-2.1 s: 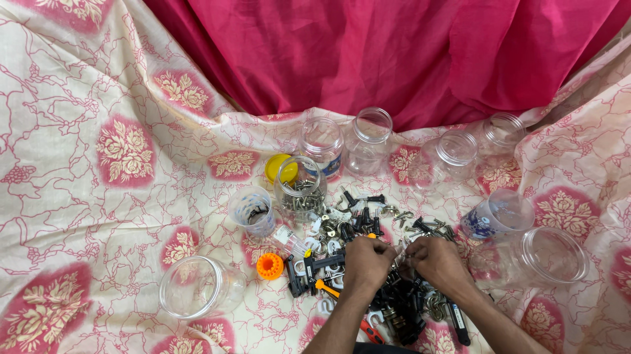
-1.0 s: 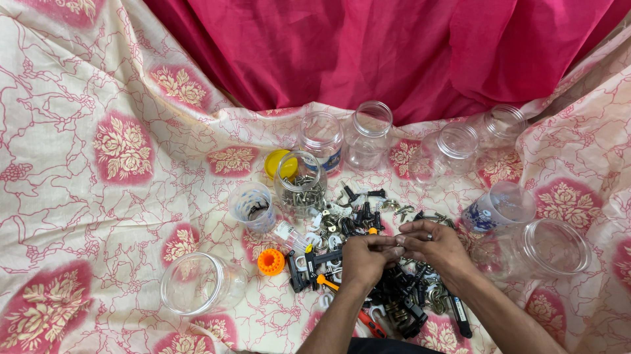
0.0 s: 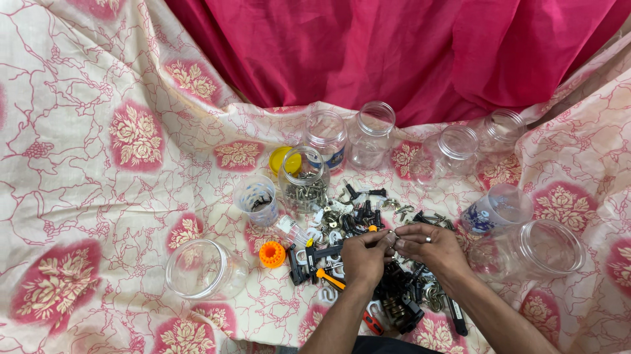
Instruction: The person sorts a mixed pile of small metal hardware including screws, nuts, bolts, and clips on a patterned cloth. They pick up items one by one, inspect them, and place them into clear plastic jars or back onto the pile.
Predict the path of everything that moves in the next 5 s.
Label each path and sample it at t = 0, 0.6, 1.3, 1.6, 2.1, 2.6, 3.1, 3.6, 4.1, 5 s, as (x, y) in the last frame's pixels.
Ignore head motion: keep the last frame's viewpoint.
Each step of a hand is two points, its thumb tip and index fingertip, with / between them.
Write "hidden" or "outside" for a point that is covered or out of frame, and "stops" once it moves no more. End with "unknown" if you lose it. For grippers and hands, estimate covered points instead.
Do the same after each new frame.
bunch of small silver screws: (390, 241) (381, 241) (384, 243) (383, 244) (382, 244) (384, 244) (390, 227) (387, 228) (383, 227) (390, 236)
left hand: (391, 235)/(390, 232) (383, 234)/(383, 231) (387, 234)/(386, 234) (382, 235)/(382, 236) (383, 237)/(382, 237) (383, 238)/(383, 236) (384, 232)/(385, 227) (383, 231)/(383, 226) (379, 229)/(379, 223) (384, 238)/(388, 236)
right hand: (402, 243)/(398, 233) (410, 254)/(399, 232) (407, 262)/(405, 254) (406, 259)/(399, 243) (402, 260)/(398, 250) (403, 243)/(400, 235) (396, 230)/(391, 218) (392, 234)/(385, 221) (390, 233)/(381, 217) (395, 239)/(381, 231)

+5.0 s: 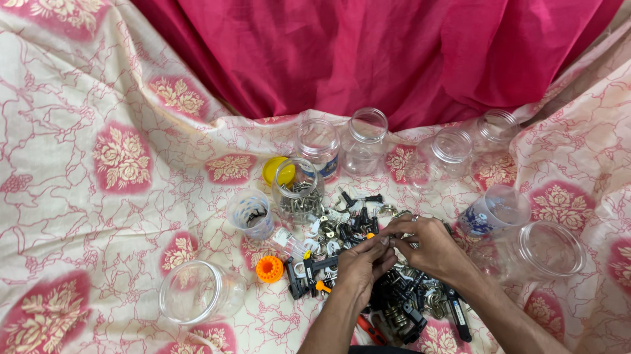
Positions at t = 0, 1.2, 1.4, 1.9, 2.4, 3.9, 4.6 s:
bunch of small silver screws: (390, 239) (384, 237) (383, 233) (387, 231) (385, 228) (295, 173) hidden
left hand: (384, 241)/(388, 238) (379, 243)/(386, 237) (378, 241)/(385, 235) (379, 241)/(385, 234) (377, 241)/(383, 233) (300, 187)/(304, 183) (355, 216)/(359, 213)
right hand: (395, 242)/(381, 234) (391, 237)/(380, 226) (389, 238)/(383, 220) (401, 229)/(389, 223) (395, 226)/(384, 219) (302, 178)/(297, 162) (392, 233)/(375, 217)

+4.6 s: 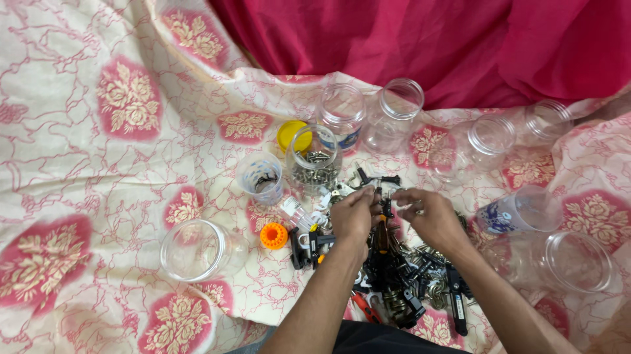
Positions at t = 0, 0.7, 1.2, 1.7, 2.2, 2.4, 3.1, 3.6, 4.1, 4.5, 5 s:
left hand: (371, 192)/(375, 189) (370, 211)/(369, 197) (375, 211)/(375, 199) (378, 209)/(376, 201) (379, 207)/(380, 201) (382, 210)/(382, 203) (384, 217)/(386, 206) (382, 216)/(385, 209) (383, 216)/(385, 209) (382, 216)/(384, 209) (411, 211)/(410, 206)
right hand: (407, 214)/(392, 195) (416, 250)/(415, 220) (407, 243)/(399, 219) (406, 243)/(394, 217) (409, 241)/(396, 226) (410, 245)/(397, 222) (406, 247)/(393, 229) (406, 245)/(400, 233) (401, 250)/(394, 234) (393, 247)/(392, 241) (411, 217)/(404, 212)

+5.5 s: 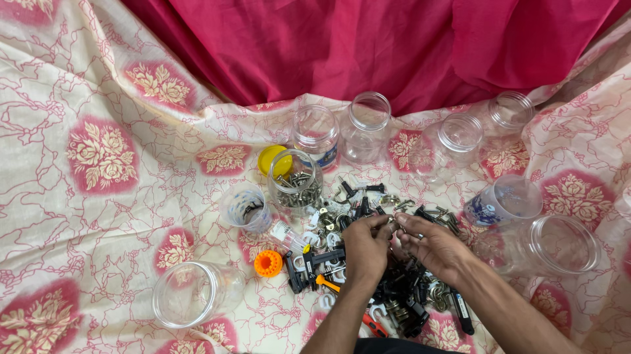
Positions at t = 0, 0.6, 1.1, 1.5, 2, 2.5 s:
bunch of small flat-head silver screws: (393, 221) (390, 213) stops

